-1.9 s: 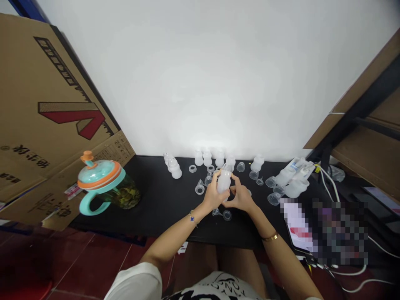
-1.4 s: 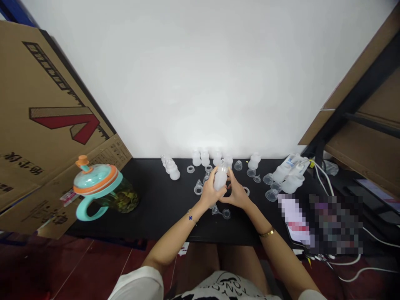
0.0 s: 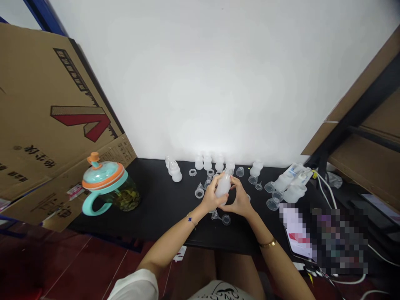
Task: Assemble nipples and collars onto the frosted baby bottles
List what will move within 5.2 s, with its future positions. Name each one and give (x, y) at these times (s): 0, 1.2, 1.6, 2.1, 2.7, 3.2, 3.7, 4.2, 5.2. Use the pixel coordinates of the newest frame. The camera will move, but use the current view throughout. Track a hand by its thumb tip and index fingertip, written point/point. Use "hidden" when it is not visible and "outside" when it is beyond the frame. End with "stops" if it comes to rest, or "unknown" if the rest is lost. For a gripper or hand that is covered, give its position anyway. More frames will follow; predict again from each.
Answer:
frosted baby bottle with nipple: (223, 186) hidden (191, 166) (189, 170) (186, 167) (184, 170) stops
right hand: (220, 204)/(230, 177) (225, 190)/(227, 175) (224, 191)/(225, 177) (224, 191)/(224, 177) (223, 192)/(223, 178) (223, 191)/(223, 178) (223, 191)/(222, 179) (223, 192)/(222, 179) (230, 185)/(229, 183)

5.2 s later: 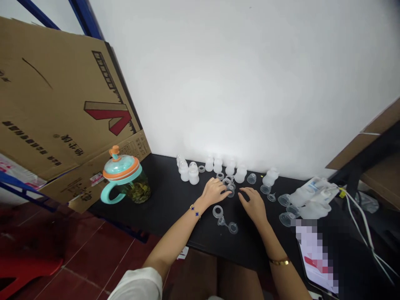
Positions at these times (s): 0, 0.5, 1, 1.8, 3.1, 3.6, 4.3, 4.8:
clear silicone nipple: hidden hidden hidden (252, 209) (245, 195) (235, 188) (226, 184) (220, 183)
left hand: (232, 192)/(226, 192) (231, 191)/(223, 199) (229, 191)/(224, 200) (227, 191)/(226, 188) (230, 193)/(231, 188) (236, 199)/(235, 182) (229, 184)/(225, 181) (229, 183)/(225, 181)
right hand: (240, 192)/(239, 190) (240, 192)/(238, 192) (239, 195)/(238, 193) (250, 193)/(248, 190) (246, 198)/(243, 196) (238, 190)/(235, 184) (238, 182)/(236, 182) (234, 184)/(233, 185)

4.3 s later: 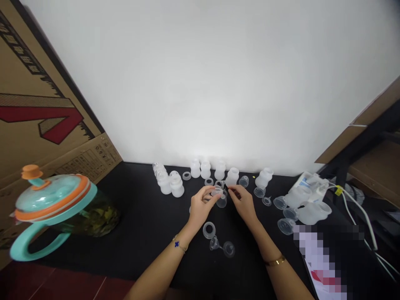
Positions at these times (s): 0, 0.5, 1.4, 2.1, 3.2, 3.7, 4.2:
clear silicone nipple: (216, 193) (209, 193) (211, 169) (218, 179) (222, 184) (222, 187) (221, 187)
translucent collar ring: (218, 187) (220, 188) (229, 189) (226, 187) (227, 187) stops
left hand: (219, 194)/(215, 189) (220, 193)/(215, 189) (205, 168)/(212, 167) (215, 177)/(218, 176) (226, 186)/(221, 177) (227, 188)/(222, 177) (231, 192)/(225, 179)
right hand: (230, 189)/(227, 188) (225, 190)/(224, 190) (233, 185)/(234, 185) (227, 188)/(230, 181) (231, 190)/(232, 177) stops

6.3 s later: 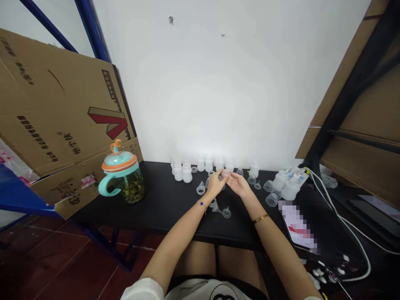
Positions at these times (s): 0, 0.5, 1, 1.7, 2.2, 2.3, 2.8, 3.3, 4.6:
left hand: (227, 176)/(226, 169) (225, 173)/(227, 170) (225, 172)/(227, 171) (221, 169)/(224, 168) (220, 169)/(221, 171) (221, 169)/(221, 171) (227, 174)/(224, 171) (225, 172)/(222, 170) (223, 173)/(223, 169)
right hand: (229, 173)/(226, 169) (227, 174)/(226, 169) (227, 175)/(225, 170) (222, 175)/(222, 169) (222, 177)/(221, 171) (223, 175)/(222, 171) (228, 170)/(228, 169) (225, 172)/(224, 169) (225, 173)/(225, 169)

